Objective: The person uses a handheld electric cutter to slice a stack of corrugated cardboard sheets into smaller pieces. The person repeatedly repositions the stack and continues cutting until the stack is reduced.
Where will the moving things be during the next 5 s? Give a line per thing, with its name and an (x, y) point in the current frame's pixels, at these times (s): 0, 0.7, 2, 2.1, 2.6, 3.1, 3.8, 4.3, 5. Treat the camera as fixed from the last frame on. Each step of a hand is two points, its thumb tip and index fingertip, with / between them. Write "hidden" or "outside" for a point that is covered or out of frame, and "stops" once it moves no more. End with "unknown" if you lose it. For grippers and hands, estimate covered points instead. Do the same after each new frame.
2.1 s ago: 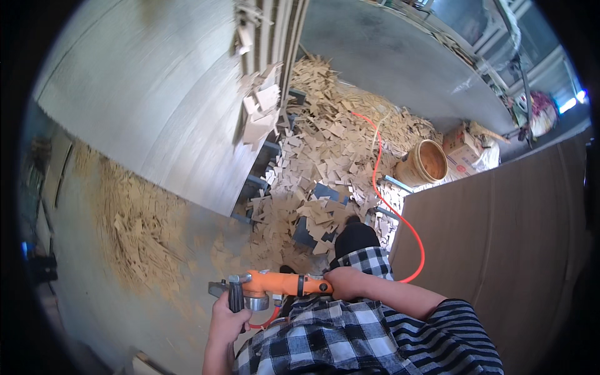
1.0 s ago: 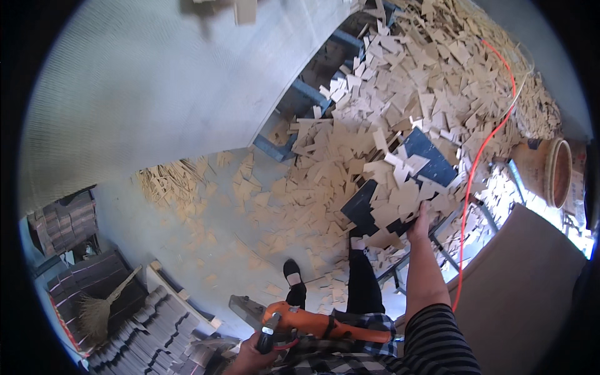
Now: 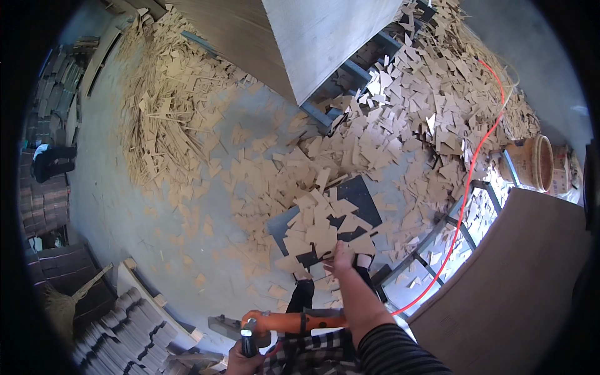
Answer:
orange handheld cardboard cutter with air hose: (274, 322) outside hidden hidden hidden hidden hidden hidden hidden
dark blue square-topped stool: (323, 221) outside hidden hidden hidden hidden hidden hidden hidden
left hand: (264, 354)/(260, 349) outside unknown
right hand: (333, 244)/(333, 250) outside unknown

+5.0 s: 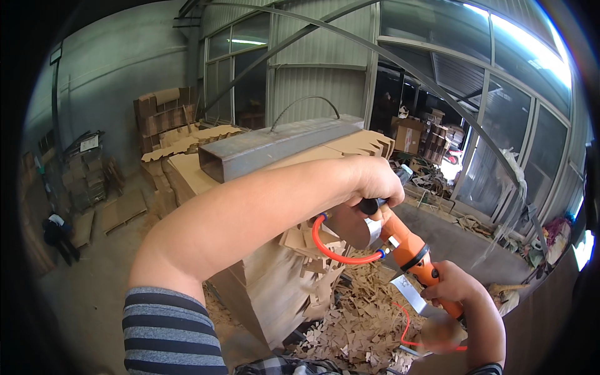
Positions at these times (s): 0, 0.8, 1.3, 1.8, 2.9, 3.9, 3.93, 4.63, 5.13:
orange handheld cardboard cutter with air hose: (388, 225) (391, 241) (383, 260) (392, 282) (383, 248) (407, 240) (402, 238) (402, 261) (400, 257)
left hand: (401, 206)/(396, 207) (395, 226)/(392, 222) (387, 249)/(383, 245) (392, 280)/(389, 270) (382, 237)/(377, 233) (434, 293)/(437, 277) (433, 289)/(434, 274) (409, 230)/(392, 240) (405, 230)/(392, 236)
right hand: (430, 298)/(430, 290) (424, 308)/(425, 301) (406, 318)/(407, 312) (405, 330)/(409, 322) (407, 296)/(409, 292) (435, 310)/(441, 309) (432, 311)/(438, 308) (433, 320)/(439, 307) (431, 323)/(435, 311)

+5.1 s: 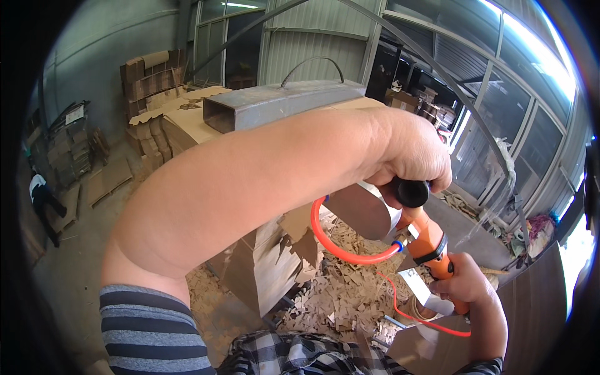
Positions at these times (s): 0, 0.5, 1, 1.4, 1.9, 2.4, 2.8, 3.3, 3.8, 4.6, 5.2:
orange handheld cardboard cutter with air hose: (414, 220) (405, 229) (390, 239) (375, 250) (363, 262) (362, 266) (408, 226) (341, 264) (319, 299) (309, 306) (314, 309)
left hand: (439, 191)/(428, 196) (421, 205)/(415, 205) (402, 219)/(392, 223) (382, 236)/(372, 231) (370, 255)/(361, 248) (399, 289)/(388, 278) (458, 302)/(452, 282) (353, 358)/(366, 326) (328, 356)/(324, 328) (302, 362)/(304, 338) (306, 363)/(318, 341)
right hand: (435, 288)/(436, 277) (428, 294)/(427, 286) (415, 299)/(415, 292) (398, 305)/(399, 300) (378, 312)/(378, 303) (396, 321)/(396, 314) (412, 327)/(416, 314) (360, 350)/(372, 340) (354, 370)/(363, 363) (339, 373)/(352, 361) (332, 374)/(343, 363)

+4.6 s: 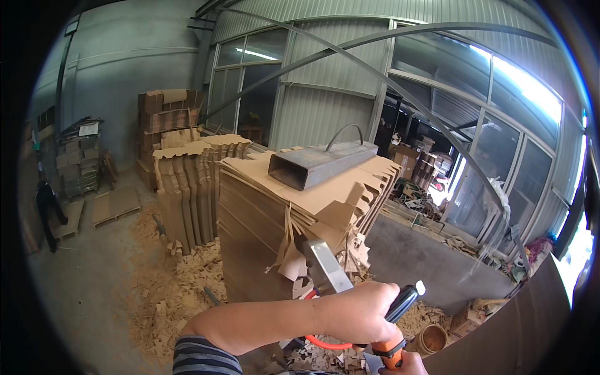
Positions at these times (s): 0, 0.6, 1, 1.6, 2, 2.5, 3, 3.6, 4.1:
orange handheld cardboard cutter with air hose: (367, 309) (373, 309) (382, 299) (367, 301) (369, 300) (372, 308) (384, 292) (393, 295) (383, 301)
left hand: (388, 328)/(384, 314) (393, 326)/(393, 314) (401, 311)/(401, 299) (391, 323)/(388, 312) (391, 309)/(387, 300) (399, 313)/(393, 305) (404, 277)/(394, 275) (403, 278)/(398, 277) (393, 285)/(389, 282)
right hand: (384, 371)/(392, 362) (381, 371)/(387, 362) (389, 365)/(395, 357) (379, 364)/(384, 356) (380, 360)/(385, 353) (390, 362)/(393, 355) (409, 356)/(411, 349) (414, 359)/(415, 352) (401, 361)/(406, 355)

